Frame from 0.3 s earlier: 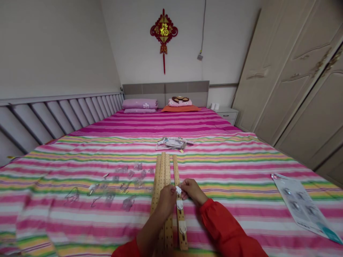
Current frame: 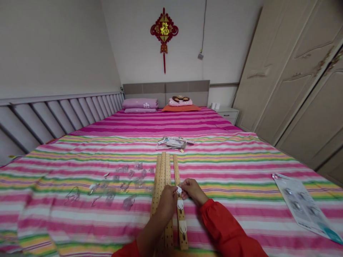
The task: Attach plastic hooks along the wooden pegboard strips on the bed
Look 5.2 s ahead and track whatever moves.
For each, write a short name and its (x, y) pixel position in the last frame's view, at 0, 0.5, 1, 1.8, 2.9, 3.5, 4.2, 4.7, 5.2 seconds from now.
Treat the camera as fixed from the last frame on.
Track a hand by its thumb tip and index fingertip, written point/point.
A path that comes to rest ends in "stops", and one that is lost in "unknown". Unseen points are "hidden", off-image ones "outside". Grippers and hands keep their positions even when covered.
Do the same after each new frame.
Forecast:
white plastic hook: (93, 188) (93, 188) (93, 188) hidden (113, 207) (176, 226) (182, 233) (182, 212) (178, 181)
right hand: (177, 184)/(182, 187) (177, 184)/(184, 186) (181, 184)/(186, 192) (198, 207)/(195, 210) (197, 208)/(195, 214) (183, 239)/(180, 222) (190, 242)/(188, 241) (187, 214)/(187, 214) (180, 179)/(181, 182)

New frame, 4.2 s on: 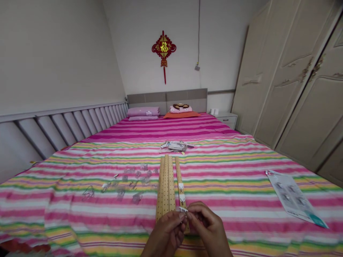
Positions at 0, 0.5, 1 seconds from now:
white plastic hook: (183, 210) (183, 199) (180, 177)
left hand: (184, 214)/(183, 217) (185, 201)/(181, 202) (181, 176)/(179, 178)
right hand: (188, 213)/(188, 214) (187, 198)/(187, 201) (181, 174)/(183, 178)

